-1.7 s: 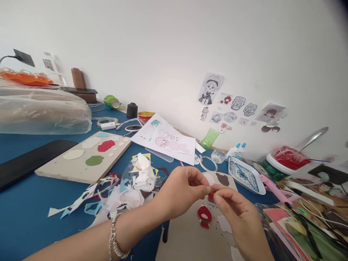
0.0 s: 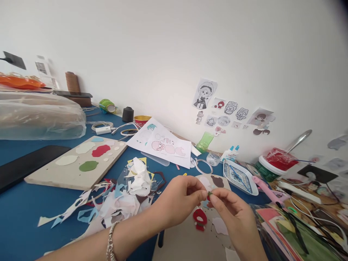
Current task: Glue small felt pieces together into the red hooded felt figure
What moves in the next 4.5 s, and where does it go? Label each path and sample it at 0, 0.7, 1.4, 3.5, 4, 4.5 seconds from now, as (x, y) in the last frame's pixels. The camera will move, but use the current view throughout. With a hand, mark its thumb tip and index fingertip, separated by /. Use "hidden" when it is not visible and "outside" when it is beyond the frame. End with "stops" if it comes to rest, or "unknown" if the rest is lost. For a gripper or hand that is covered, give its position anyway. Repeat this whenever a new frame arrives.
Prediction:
small red felt strawberry: (209, 197) (208, 199) (207, 204) (189, 220) stops
left hand: (208, 192)/(206, 199) (203, 194)/(203, 204) (203, 199)/(203, 208) (184, 210)/(182, 217) (189, 196)/(186, 203) (200, 196)/(195, 193)
right hand: (211, 195)/(210, 197) (211, 193)/(206, 198) (209, 197)/(208, 205) unknown

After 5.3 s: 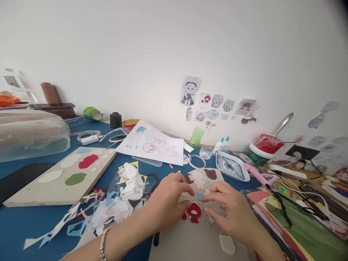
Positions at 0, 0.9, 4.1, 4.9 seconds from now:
left hand: (188, 202)/(195, 198) (187, 205)/(193, 206) (188, 183)/(189, 194) (190, 204)/(191, 195)
right hand: (208, 206)/(202, 204) (202, 210)/(198, 207) outside/(344, 197) (198, 223)/(196, 205)

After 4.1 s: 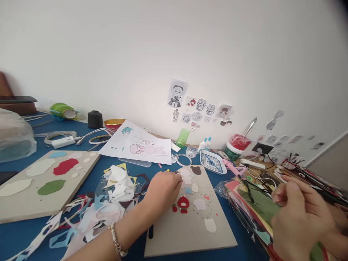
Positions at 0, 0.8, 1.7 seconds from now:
left hand: (179, 180)/(179, 189) (181, 198)/(181, 190) (174, 219)/(178, 189)
right hand: (289, 181)/(282, 177) (187, 214)/(185, 199) (187, 214)/(182, 202)

